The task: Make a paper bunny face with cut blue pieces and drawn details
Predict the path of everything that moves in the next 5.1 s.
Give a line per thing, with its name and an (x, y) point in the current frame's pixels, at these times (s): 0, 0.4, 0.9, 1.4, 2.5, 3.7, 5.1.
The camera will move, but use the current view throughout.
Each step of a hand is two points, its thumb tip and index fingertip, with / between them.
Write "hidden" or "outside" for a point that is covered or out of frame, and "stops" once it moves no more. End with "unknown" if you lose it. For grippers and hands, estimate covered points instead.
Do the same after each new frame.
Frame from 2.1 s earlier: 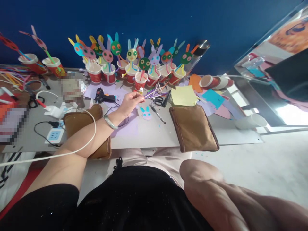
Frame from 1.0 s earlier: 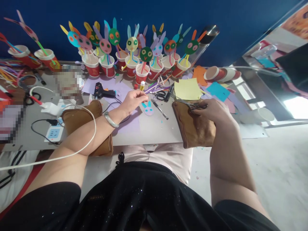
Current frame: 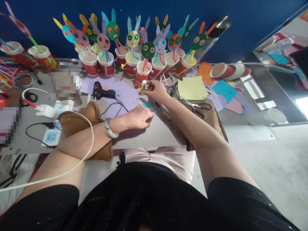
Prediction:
yellow glue stick: (143, 86) (149, 83) (165, 111) (161, 111) (157, 113) (156, 113) (173, 101)
left hand: (146, 122)/(146, 124) (140, 122)/(138, 125) (139, 125)/(139, 129) (139, 128)/(136, 127) (139, 123)/(139, 127) (138, 123)/(140, 127) unknown
right hand: (141, 93)/(145, 85) (143, 87)/(148, 85) (160, 112)/(161, 109) (156, 113)/(159, 111) (154, 115)/(156, 114) (153, 115)/(156, 114) (170, 101)/(174, 101)

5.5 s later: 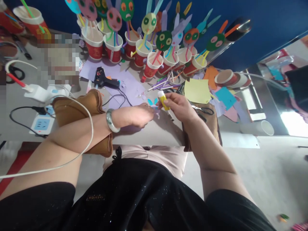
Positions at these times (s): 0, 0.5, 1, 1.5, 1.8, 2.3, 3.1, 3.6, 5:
yellow glue stick: (163, 100) (157, 74) stops
right hand: (162, 101)/(161, 101) (154, 73)/(158, 74) (161, 82)/(164, 79) (163, 107)/(163, 106) (161, 106)/(162, 107) (160, 107)/(162, 109) (156, 112)/(157, 113) stops

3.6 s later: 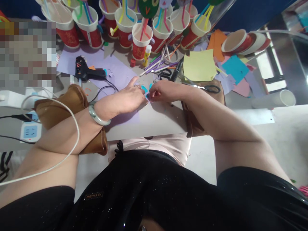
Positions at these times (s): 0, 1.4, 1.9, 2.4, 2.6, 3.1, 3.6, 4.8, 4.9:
right hand: (149, 101)/(152, 101) (150, 100)/(152, 101) (151, 98)/(150, 99) (155, 105)/(153, 104) (152, 111)/(151, 105) (153, 112)/(152, 103) (149, 118)/(149, 103) (151, 119)/(152, 106) (152, 118)/(153, 106)

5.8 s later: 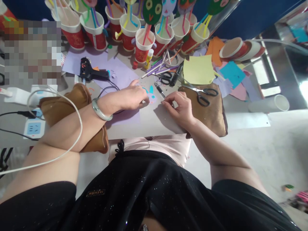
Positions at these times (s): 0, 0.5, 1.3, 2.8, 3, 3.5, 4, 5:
lilac paper bunny face with blue ears: (151, 95) (151, 95) (166, 84) (139, 58) (127, 43) (83, 10) (129, 72) (130, 73)
left hand: (143, 102)/(146, 105) (141, 90)/(144, 88) (141, 49)/(140, 57) (137, 59)/(132, 65) (122, 32)/(117, 47) outside/(71, 18) (124, 72)/(125, 69) (141, 93)/(145, 88)
right hand: (162, 102)/(166, 105) (155, 88)/(153, 83) (163, 79)/(169, 79) (158, 82)/(162, 79) (155, 87)/(155, 89) (143, 117)/(135, 102) (140, 106)/(136, 92) (151, 80)/(152, 85)

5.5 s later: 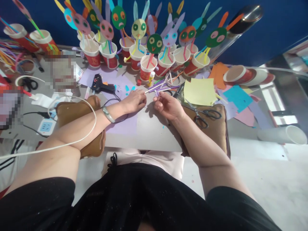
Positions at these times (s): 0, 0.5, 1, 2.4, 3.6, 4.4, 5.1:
small lilac paper scrap: (157, 94) (156, 93) (154, 101) (148, 108) (149, 107) (148, 105) (150, 105)
left hand: (144, 104)/(144, 106) (145, 106)/(145, 105) (147, 111)/(148, 112) (147, 113)/(149, 105) (146, 110)/(149, 104) (148, 106)/(148, 101) (151, 103)/(147, 107)
right hand: (157, 89)/(159, 96) (156, 93)/(157, 99) (152, 98)/(156, 101) (147, 109)/(151, 109) (147, 109)/(152, 108) (147, 106)/(153, 106) (152, 104)/(155, 107)

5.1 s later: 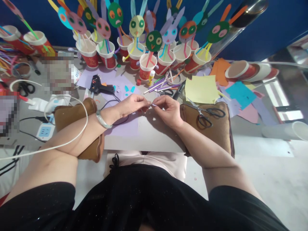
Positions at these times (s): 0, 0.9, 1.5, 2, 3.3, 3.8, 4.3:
small lilac paper scrap: (151, 105) (140, 98) (144, 108) (145, 112) stops
left hand: (152, 103)/(148, 107) (142, 93)/(141, 94) (140, 106)/(141, 106) (142, 112)/(143, 112) (140, 122)/(141, 120) (141, 124)/(145, 116) (143, 124)/(145, 117)
right hand: (153, 105)/(155, 107) (147, 105)/(153, 107) (151, 98)/(151, 99) (151, 103)/(153, 108) (150, 124)/(149, 115) (154, 113)/(155, 115) (152, 112)/(151, 113)

